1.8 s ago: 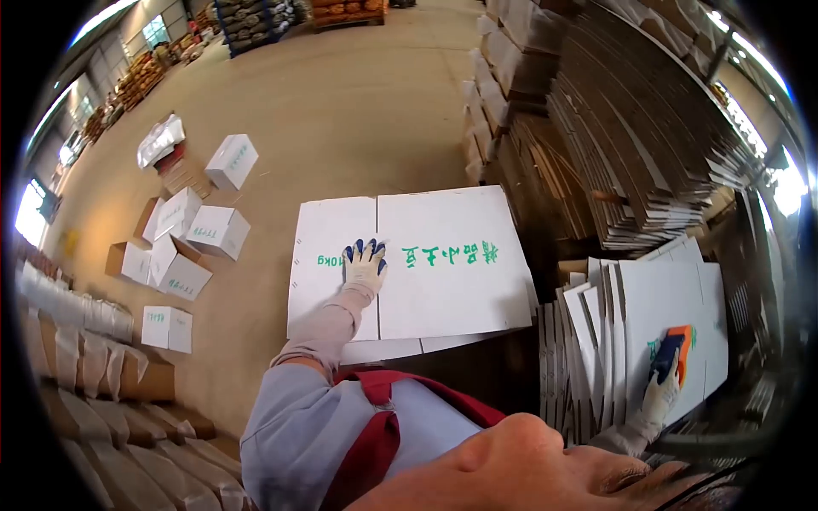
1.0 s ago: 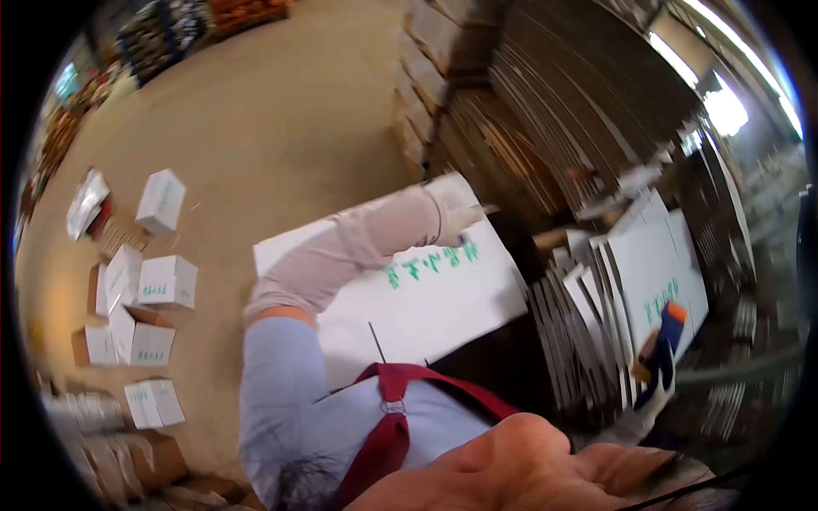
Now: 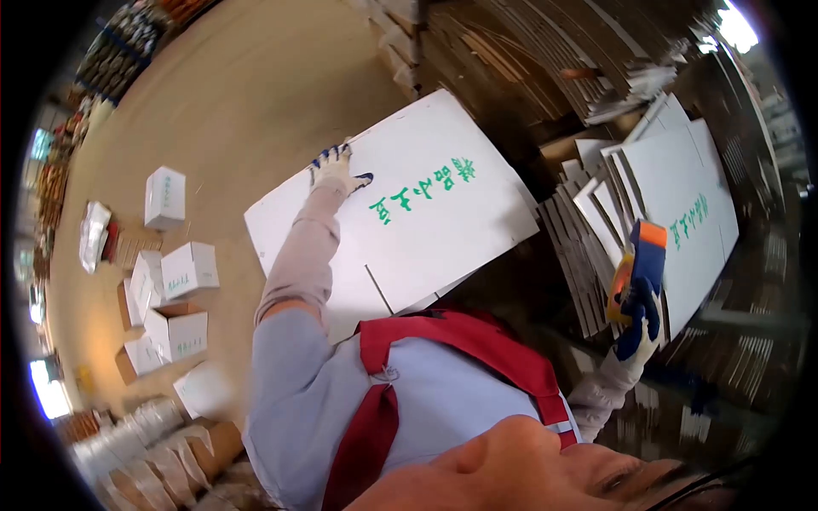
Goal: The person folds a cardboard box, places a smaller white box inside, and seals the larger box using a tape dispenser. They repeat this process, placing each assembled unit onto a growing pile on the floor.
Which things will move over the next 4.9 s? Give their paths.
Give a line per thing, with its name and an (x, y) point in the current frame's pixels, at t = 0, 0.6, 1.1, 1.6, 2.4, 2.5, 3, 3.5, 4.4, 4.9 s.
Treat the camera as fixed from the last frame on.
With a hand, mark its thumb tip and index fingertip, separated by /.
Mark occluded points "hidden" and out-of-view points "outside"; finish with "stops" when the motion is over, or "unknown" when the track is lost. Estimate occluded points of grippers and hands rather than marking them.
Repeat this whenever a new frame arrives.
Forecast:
blue and orange tape dispenser: (639, 271) (661, 192) (502, 118) (387, 104) (395, 19) (333, 87) (396, 92) (464, 104) (446, 103) (379, 168)
white cardboard box with green lettering: (396, 217) (322, 350) (297, 397) (347, 308) (427, 487) (388, 421) (328, 300) (364, 381) (376, 282) (291, 351)
left hand: (370, 181)/(344, 145) (293, 232)/(296, 174) (295, 261)/(304, 231) (434, 274)/(392, 225) (348, 331)/(352, 320) (350, 290)/(355, 281) (392, 268)/(374, 226) (254, 344)/(262, 277) (211, 126)/(180, 128) (177, 174)/(167, 158)
right hand: (642, 309)/(642, 287) (657, 183)/(652, 158) (547, 99)/(517, 79) (427, 98)/(415, 78) (379, 2)/outside (312, 89)/(338, 57) (268, 115)/(273, 78) (478, 133)/(483, 107) (453, 121)/(460, 101) (413, 211)/(387, 189)

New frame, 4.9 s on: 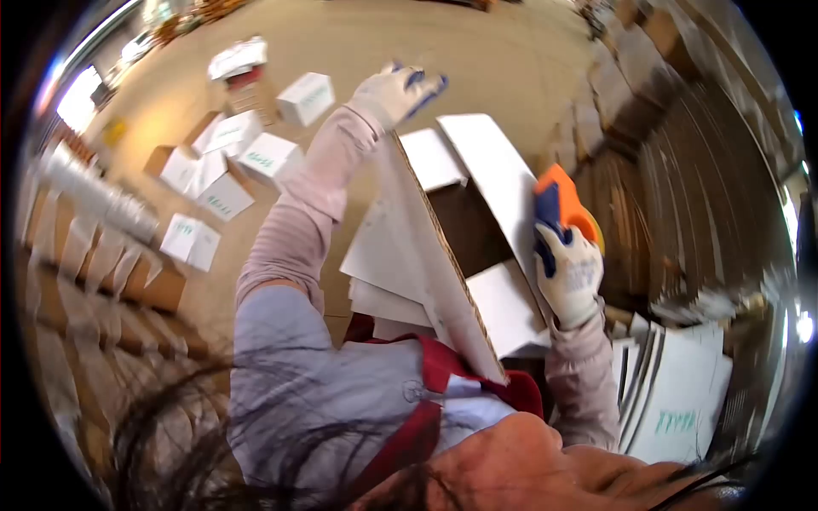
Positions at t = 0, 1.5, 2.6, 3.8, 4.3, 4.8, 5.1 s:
blue and orange tape dispenser: (562, 211) (500, 190) (512, 326) (604, 406) (692, 316) hidden hidden
white cardboard box with green lettering: (463, 243) (461, 241) (378, 222) hidden hidden hidden hidden
white cardboard box with green lettering: (381, 253) (381, 253) (381, 253) (492, 276) (491, 276) (535, 279) (549, 302)
left hand: (439, 93)/(430, 77) (435, 127)/(425, 125) (348, 96)/(325, 98) (477, 221)/(482, 195) (489, 244)/(513, 227) (529, 265)/(549, 243) (504, 391)/(548, 340)
right hand: (543, 255)/(542, 229) (532, 198)/(520, 177) (543, 319)/(522, 310) (607, 427)/(612, 410) (707, 308)/(696, 296) (611, 224)/(612, 226) (632, 275)/(630, 273)

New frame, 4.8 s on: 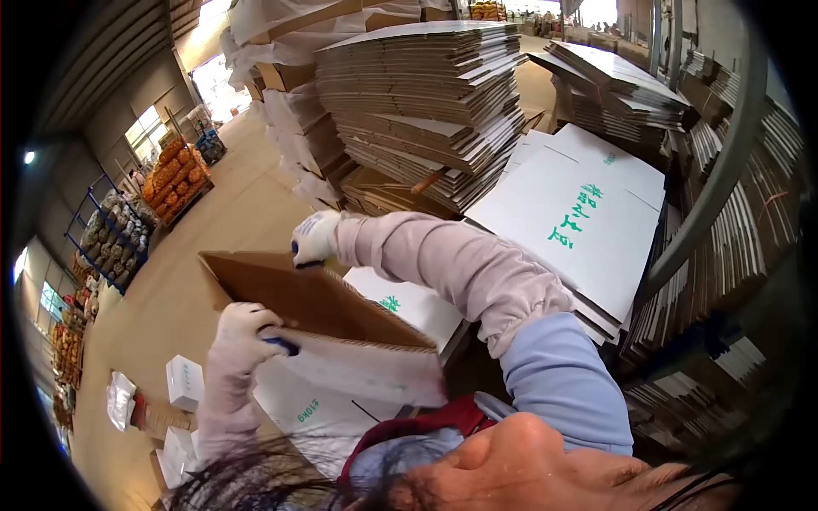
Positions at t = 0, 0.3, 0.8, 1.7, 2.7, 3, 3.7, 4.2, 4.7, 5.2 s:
blue and orange tape dispenser: hidden hidden hidden (386, 217) (313, 295) (267, 333) (277, 334) (300, 314) (298, 324) (274, 327)
white cardboard box with green lettering: (326, 339) (382, 321) (353, 344) (349, 313) (292, 360) (303, 363) (285, 364) (308, 360) (269, 375) (297, 363)
left hand: (286, 348)/(276, 327) (341, 422)/(328, 368) (322, 387)/(327, 366) (344, 384)/(320, 378) (252, 285)/(242, 281) (251, 291)/(243, 290) (228, 308)/(224, 308) (278, 304)/(272, 286) (228, 311)/(272, 338) (237, 310)/(233, 308)
right hand: (304, 261)/(316, 255) (342, 263)/(351, 258) (275, 290)/(282, 274) (343, 265)/(348, 258) (338, 317)/(318, 306) (291, 333)/(285, 327) (290, 316)/(286, 314) (327, 290)/(312, 293) (326, 313)/(314, 310) (288, 315)/(280, 306)

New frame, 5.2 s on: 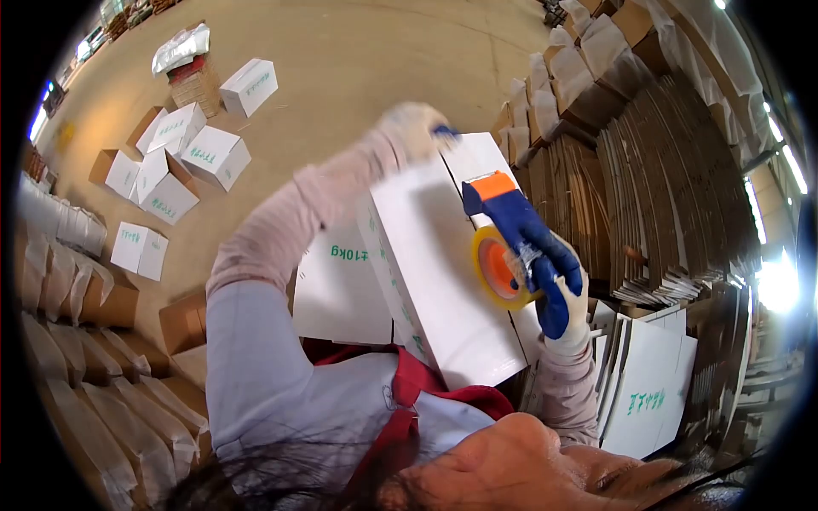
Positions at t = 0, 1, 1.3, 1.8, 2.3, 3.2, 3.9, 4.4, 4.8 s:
blue and orange tape dispenser: (506, 238) (532, 399) (440, 322) (454, 293) (500, 325) (493, 326) (537, 356) (682, 324) (650, 296)
white cardboard box with green lettering: (447, 262) (439, 272) (291, 181) (219, 258) stops
white cardboard box with green lettering: (343, 284) (343, 284) (343, 284) (343, 284) (343, 284) (343, 284) (415, 272) (475, 285) (472, 268)
left hand: (452, 141)/(445, 130) (480, 154)/(456, 133) (262, 55)/(252, 40) (287, 388)/(293, 369) (291, 395)/(297, 375) (287, 381)/(296, 364) (413, 222)/(412, 199) (423, 226)/(450, 211) (478, 341)/(516, 312)
right hand: (547, 265)/(534, 233) (551, 419)/(551, 406) (474, 326)/(452, 308) (467, 315)/(460, 297) (508, 351)/(504, 332) (506, 357)/(504, 337) (560, 377)/(558, 361) (700, 349)/(702, 328) (477, 184)/(499, 179)

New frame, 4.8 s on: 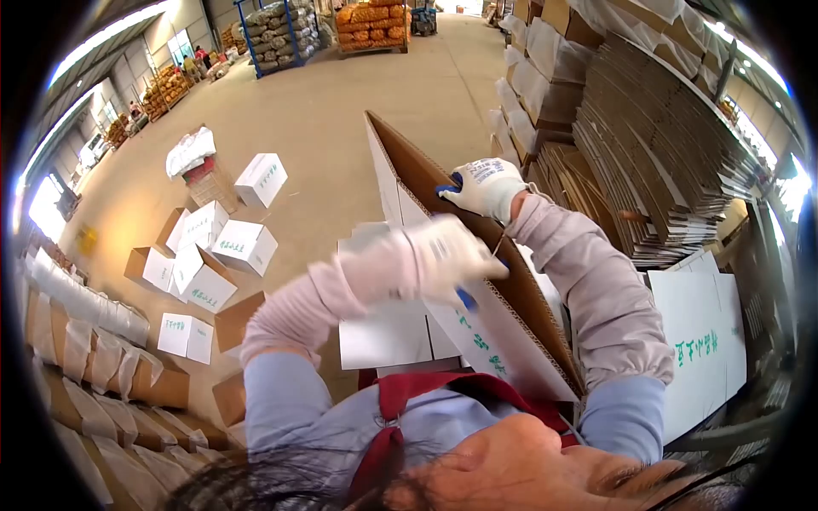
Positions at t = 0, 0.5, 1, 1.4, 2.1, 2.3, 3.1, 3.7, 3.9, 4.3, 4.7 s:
blue and orange tape dispenser: (631, 228) (562, 212) (556, 201) (564, 197) (486, 190) (450, 225) (444, 219) (559, 358) (545, 360) (363, 328) (459, 312)
white cardboard box with green lettering: (473, 268) (468, 257) (451, 257) (460, 264) (455, 278) (439, 274) (433, 275) (454, 285) (455, 288) (241, 297) (187, 369)
white cardboard box with green lettering: (396, 326) (396, 326) (396, 326) (396, 326) (396, 326) (396, 326) (396, 326) (396, 326) (396, 326) (396, 326) (447, 278)
left hand: (472, 306)/(497, 274) (450, 274)/(473, 259) (475, 313)/(451, 292) (436, 240)/(425, 223) (430, 169)/(418, 164) (410, 159)/(397, 152) (380, 170)/(374, 172) (423, 167)/(407, 165) (420, 171)/(399, 170) (186, 170)/(171, 168) (431, 247)/(426, 218)
right hand: (442, 191)/(464, 185) (556, 240)/(559, 229) (547, 226)/(549, 220) (541, 232)/(550, 221) (529, 230)/(515, 215) (487, 245)/(472, 236) (472, 220)/(460, 211) (603, 386)/(587, 376) (567, 382)/(562, 366) (387, 321)/(370, 320) (479, 316)/(470, 313)

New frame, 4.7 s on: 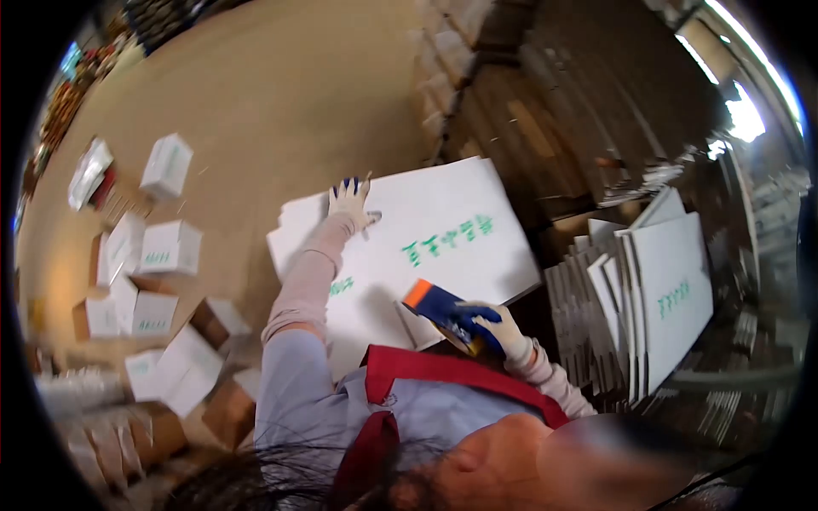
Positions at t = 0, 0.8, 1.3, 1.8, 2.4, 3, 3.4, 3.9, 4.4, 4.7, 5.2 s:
blue and orange tape dispenser: (445, 316) (685, 229) (638, 218) (576, 206) (569, 196) (525, 217) (452, 245) (467, 254) (445, 242) (477, 264) (547, 343)
white cardboard box with green lettering: (409, 255) (503, 286) (473, 285) (510, 291) (511, 293) (455, 282) (430, 279) (421, 287) (407, 265) (441, 274) (445, 266)
left hand: (378, 216)/(365, 182) (408, 278)/(418, 247) (497, 332)/(508, 296) (544, 325)/(526, 304) (447, 180)/(424, 151) (391, 113)/(355, 86) (385, 133)/(365, 133) (415, 199)/(429, 214) (323, 179)/(316, 179) (387, 142)/(371, 140) (359, 141)/(334, 141)
right hand: (471, 321)/(456, 312) (703, 251)/(698, 229) (408, 180)/(423, 164) (573, 242)/(570, 220) (563, 228)/(560, 213) (509, 274)/(501, 254) (498, 278)/(482, 249) (520, 290)/(493, 267) (484, 249)/(460, 222) (519, 288)/(491, 265) (574, 351)/(561, 339)

